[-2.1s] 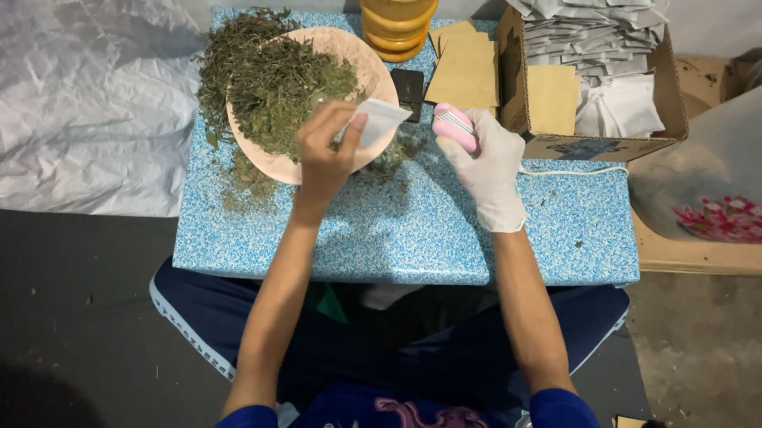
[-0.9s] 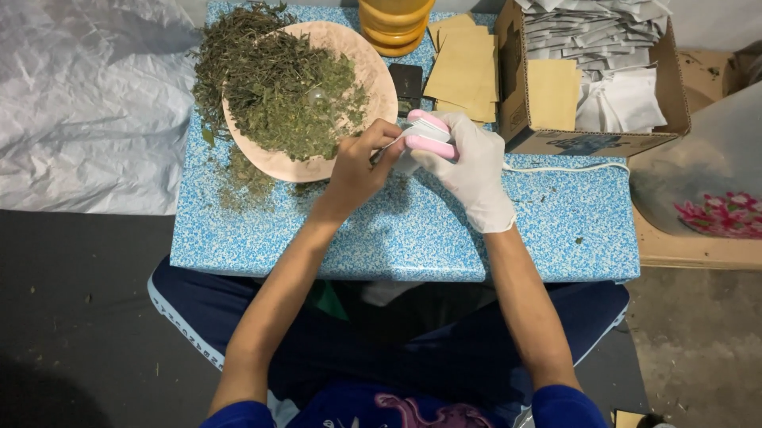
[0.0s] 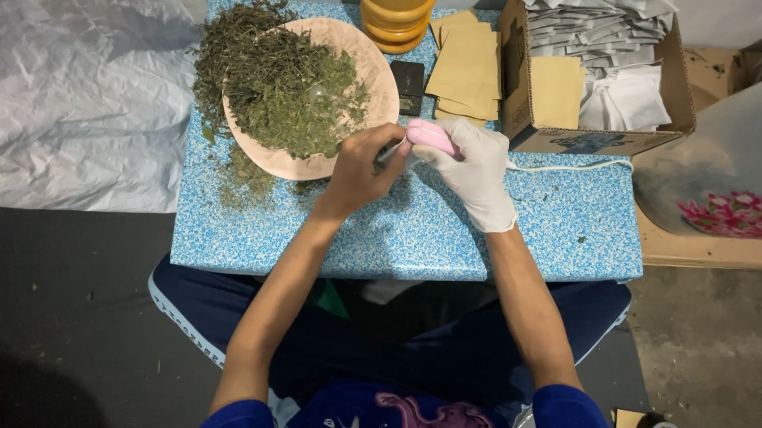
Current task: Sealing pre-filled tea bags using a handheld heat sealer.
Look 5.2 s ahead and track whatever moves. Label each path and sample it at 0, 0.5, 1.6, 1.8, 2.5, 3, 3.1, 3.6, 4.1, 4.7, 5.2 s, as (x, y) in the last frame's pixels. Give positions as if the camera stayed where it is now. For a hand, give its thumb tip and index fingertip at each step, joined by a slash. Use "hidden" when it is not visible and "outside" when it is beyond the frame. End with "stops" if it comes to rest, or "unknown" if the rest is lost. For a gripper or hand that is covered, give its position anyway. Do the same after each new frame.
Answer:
white tea bag: (395, 151) (400, 146) (403, 147) (396, 143) (360, 118) (387, 142) (399, 150) (417, 181) (423, 170) stops
pink handheld heat sealer: (435, 139) (435, 140) (438, 141) (439, 141) (451, 131) (461, 143) (462, 157) (462, 189) (468, 186) stops
left hand: (413, 145)/(413, 144) (414, 141)/(407, 147) (405, 127)/(399, 143) (394, 123)/(392, 139) (348, 106)/(354, 111) (380, 123)/(381, 123) (396, 131)/(393, 120) (426, 158)/(422, 143) (437, 95)/(435, 72) (444, 111)/(441, 74) (458, 103)/(440, 76)
right hand: (400, 149)/(425, 132) (402, 153)/(426, 135) (409, 152)/(432, 138) (408, 151)/(432, 138) (434, 142)/(448, 121) (426, 157)/(456, 125) (431, 168)/(455, 139) (431, 208)/(458, 158) (454, 114)/(498, 62) (441, 105)/(490, 59) (440, 108)/(489, 67)

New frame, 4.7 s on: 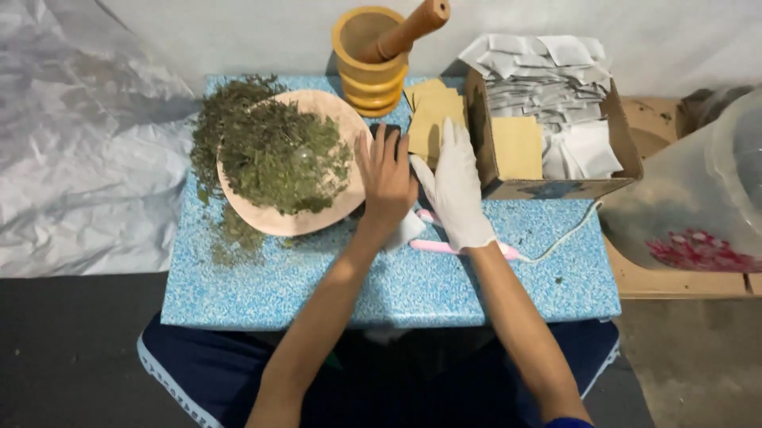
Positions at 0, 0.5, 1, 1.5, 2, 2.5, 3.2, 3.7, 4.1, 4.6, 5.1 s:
tan paper envelope: (433, 125) (433, 125) (431, 117) (429, 106) (411, 128) (400, 154) (383, 150) (387, 143) (411, 151) (415, 155) (422, 170)
left hand: (414, 166)/(407, 135) (425, 159)/(407, 136) (416, 170)/(411, 126) (406, 141)/(402, 111) (369, 139)/(378, 152) (349, 140)/(365, 162) (335, 139)/(347, 156) (346, 137)/(331, 140) (434, 180)/(404, 179) (435, 185)/(405, 183) (428, 180)/(407, 183)
right hand: (411, 161)/(450, 120) (410, 163)/(450, 125) (416, 158)/(454, 117) (433, 157)/(441, 116) (453, 153)/(487, 113) (449, 168)/(471, 119) (427, 163)/(447, 116) (423, 152)/(422, 165) (419, 158)/(430, 164) (415, 166)/(434, 169) (428, 156)/(436, 181)

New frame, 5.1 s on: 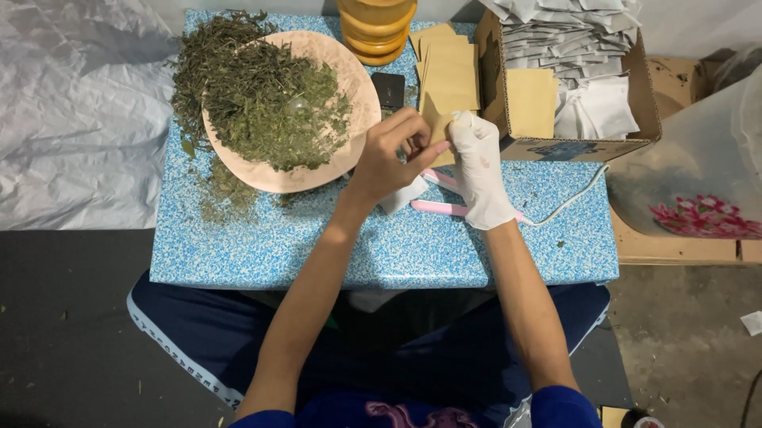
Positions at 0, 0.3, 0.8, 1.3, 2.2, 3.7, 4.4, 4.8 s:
tan paper envelope: (438, 133) (434, 125) (435, 131) (431, 133) (425, 141) (420, 103) (419, 127) (417, 131)
left hand: (448, 144)/(424, 146) (439, 127)/(424, 140) (436, 127)/(423, 143) (427, 123)/(419, 140) (434, 126)/(408, 144) (430, 143)/(421, 85) (427, 119)/(435, 83) (414, 116)/(438, 88)
right hand: (448, 118)/(454, 146) (449, 116)/(459, 142) (451, 117)/(465, 147) (444, 125)/(456, 150) (424, 132)/(431, 145) (442, 137)/(443, 127) (432, 133)/(430, 153) (426, 156)/(443, 172)

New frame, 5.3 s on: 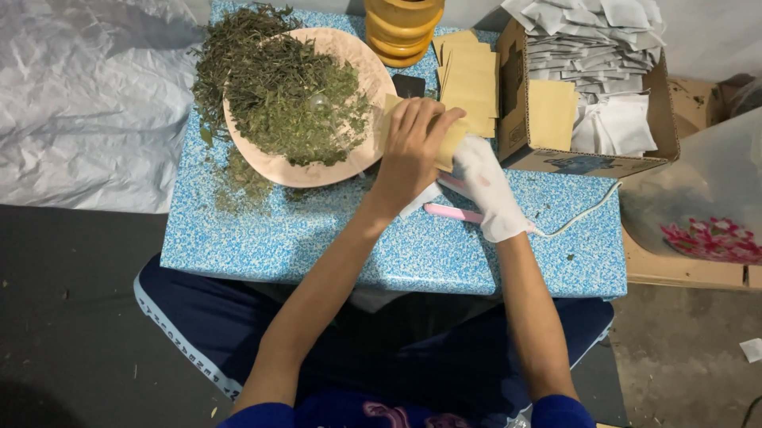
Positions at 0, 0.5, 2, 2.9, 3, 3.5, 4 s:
white tea bag: (420, 197) (420, 197) (420, 197) (420, 197) (420, 197) (420, 197) (468, 142)
tan paper envelope: (438, 138) (446, 135) (455, 139) (416, 128) (416, 130) (423, 134) (417, 127)
left hand: (435, 128)/(464, 108) (433, 131)/(456, 110) (459, 163)/(448, 102) (448, 159)/(433, 105) (449, 158)/(434, 106) (452, 160)/(437, 109) (452, 155)/(431, 103)
right hand: (460, 157)/(449, 151) (456, 153)/(448, 158) (472, 148)/(459, 151) (465, 136)/(465, 136) (438, 160)/(447, 155) (422, 177)/(445, 148) (486, 129)/(487, 116)

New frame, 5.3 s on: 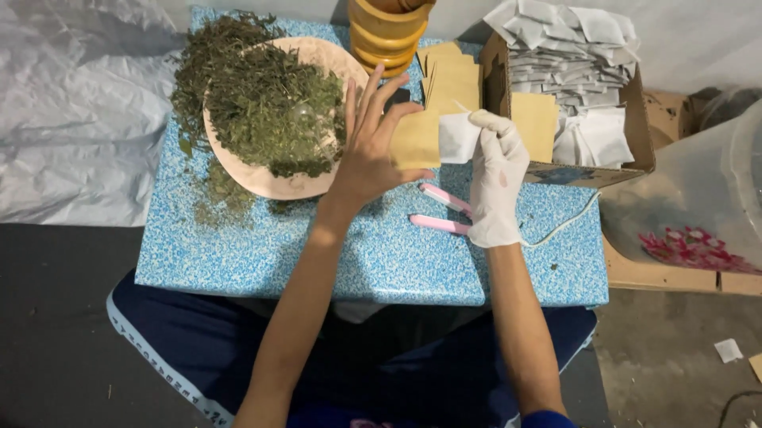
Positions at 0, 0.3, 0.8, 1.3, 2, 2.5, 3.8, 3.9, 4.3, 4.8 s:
white tea bag: (458, 138) (456, 138) (459, 146) (457, 145) (468, 143) (471, 146) (464, 134) (462, 129) (450, 110) (461, 131)
tan paper envelope: (414, 139) (414, 138) (417, 139) (416, 132) (421, 134) (420, 137) (422, 133) (421, 130) (421, 143) (426, 168)
left hand: (438, 175)/(423, 113) (437, 172)/(422, 110) (435, 166)/(427, 108) (432, 151)/(426, 103) (435, 154)/(433, 105) (443, 166)/(435, 107) (441, 149)/(434, 101) (441, 145)/(429, 100) (440, 154)/(439, 109) (428, 156)/(452, 170)
right hand: (485, 132)/(478, 123) (480, 134)/(469, 125) (471, 137)/(478, 123) (465, 140)/(473, 115) (463, 143)/(489, 106) (496, 142)/(470, 114) (453, 149)/(445, 134) (455, 148)/(448, 124) (505, 148)/(501, 103) (467, 141)/(466, 140)

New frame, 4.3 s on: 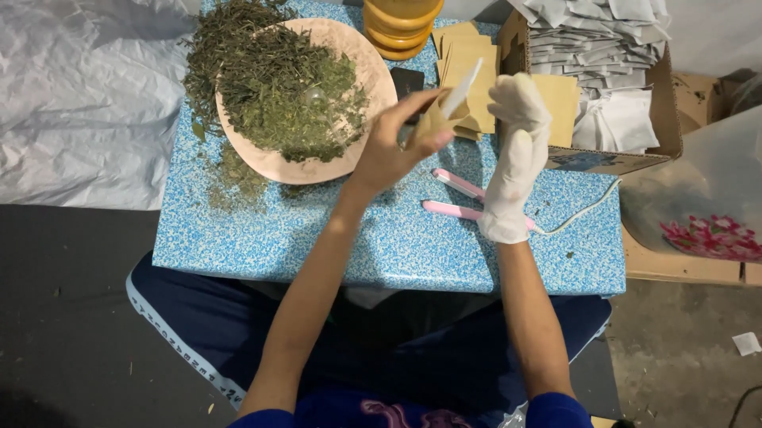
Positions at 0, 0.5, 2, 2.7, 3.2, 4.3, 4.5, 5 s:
white tea bag: (461, 89) (472, 112) (470, 116) (469, 122) (468, 127) (458, 123) (458, 122) (448, 111)
tan paper envelope: (431, 126) (435, 152) (433, 155) (432, 156) (432, 155) (433, 125) (433, 122) (431, 119)
left hand: (450, 137)/(450, 90) (437, 138)/(462, 154) (441, 130)/(446, 174) (436, 140)/(440, 172) (441, 133)/(436, 174) (436, 143)/(441, 93) (438, 143)/(439, 89) (437, 132)/(432, 83)
right hand: (519, 130)/(516, 82) (478, 123)/(477, 123) (491, 123)/(478, 129) (465, 132)/(467, 134) (478, 134)/(462, 135) (478, 129)/(449, 121) (480, 136)/(445, 119) (468, 129)/(473, 120)

